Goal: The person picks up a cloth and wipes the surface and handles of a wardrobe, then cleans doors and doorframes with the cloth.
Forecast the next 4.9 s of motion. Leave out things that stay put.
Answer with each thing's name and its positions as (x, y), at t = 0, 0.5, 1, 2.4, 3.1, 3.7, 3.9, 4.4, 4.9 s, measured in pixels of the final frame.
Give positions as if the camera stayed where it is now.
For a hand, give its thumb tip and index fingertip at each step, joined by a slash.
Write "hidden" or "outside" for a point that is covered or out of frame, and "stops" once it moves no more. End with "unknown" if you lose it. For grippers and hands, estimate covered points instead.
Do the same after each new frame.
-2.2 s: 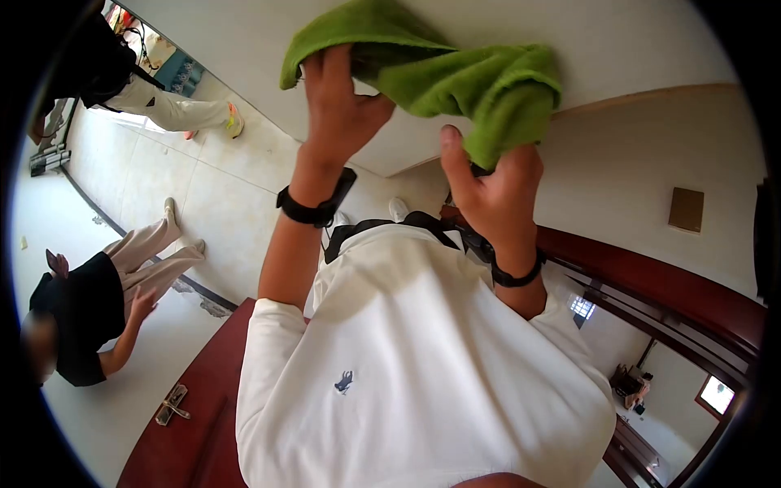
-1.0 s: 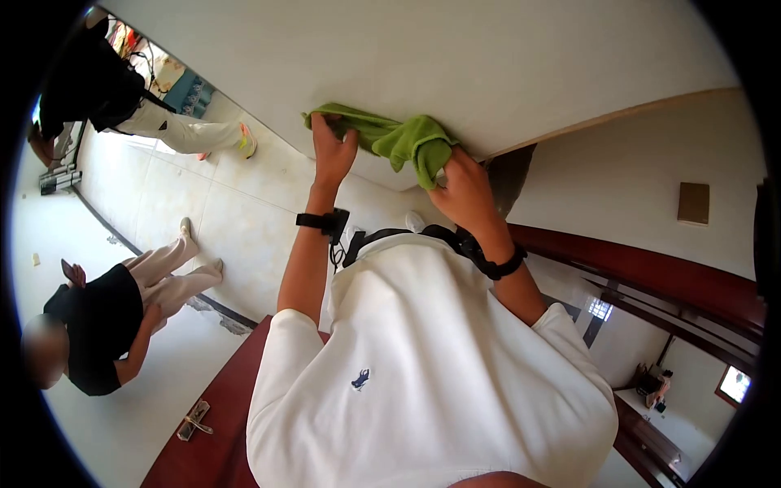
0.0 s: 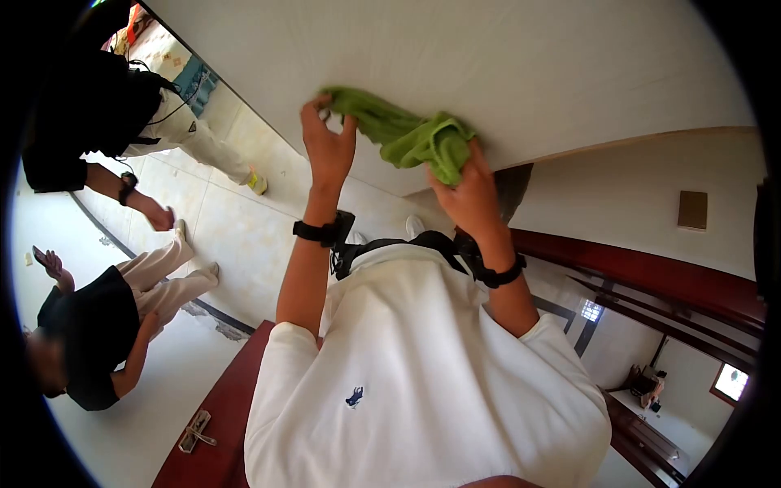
green cloth: (405, 132) (466, 157) (513, 178) (503, 186) (620, 288) (636, 297) (627, 334) (537, 449) outside
left hand: (353, 110)/(332, 93) (413, 150)/(417, 121) (332, 248)/(331, 245) (494, 200)/(483, 179) (606, 290)/(616, 296) (619, 301)/(625, 303) (614, 334)/(625, 331) (554, 439)/(550, 435) outside
right hand: (434, 167)/(439, 143) (495, 183)/(501, 164) (513, 191)/(526, 169) (531, 208)/(537, 196) (617, 293)/(630, 290) (628, 312)/(635, 308) (619, 345)/(623, 346) (530, 454)/(527, 456) outside

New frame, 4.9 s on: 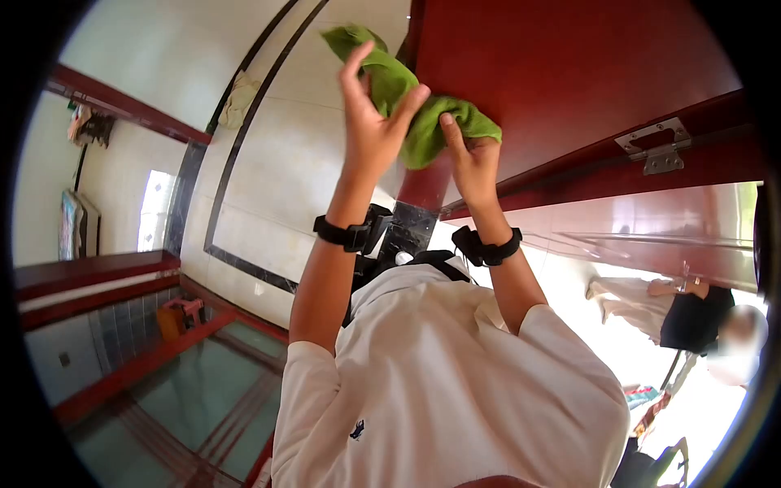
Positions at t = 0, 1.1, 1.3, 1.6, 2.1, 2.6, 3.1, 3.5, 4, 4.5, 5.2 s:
green cloth: (415, 107) (423, 92) (437, 75) (425, 123) (453, 125) (436, 84) (421, 111) (470, 93) (402, 94) (410, 106) (273, 89)
left hand: (430, 101)/(387, 57) (397, 94)/(392, 34) (418, 73)/(398, 16) (412, 123)/(403, 74) (431, 125)/(411, 79) (408, 75)/(397, 37) (395, 117)/(418, 89) (403, 95)/(434, 38) (384, 82)/(396, 51) (409, 97)/(406, 62) (235, 104)/(242, 81)
right hand: (439, 119)/(435, 115) (460, 89)/(465, 94) (491, 83)/(492, 90) (471, 136)/(473, 137) (506, 126)/(520, 125) (451, 94)/(492, 94) (454, 107)/(478, 101) (465, 172)/(490, 151) (425, 104)/(435, 96) (430, 126)/(463, 110) (310, 76)/(317, 80)

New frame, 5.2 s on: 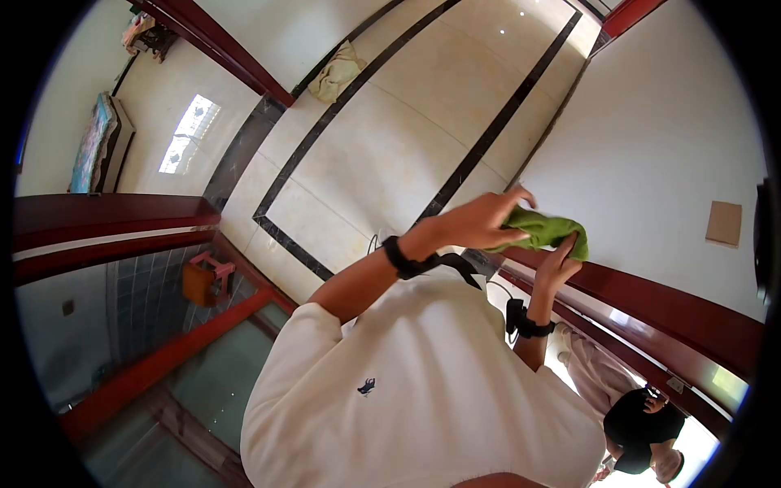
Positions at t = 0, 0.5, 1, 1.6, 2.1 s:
green cloth: (543, 228) (374, 138) (231, 43) (175, 29) (173, 9)
left hand: (522, 237)/(530, 207) (334, 147)/(339, 143) (212, 54)/(225, 50) (161, 40)/(168, 32) (173, 12)/(177, 7)
right hand: (569, 233)/(564, 228) (388, 112)/(393, 120) (241, 38)/(244, 27) (186, 27)/(183, 21) (181, 5)/outside

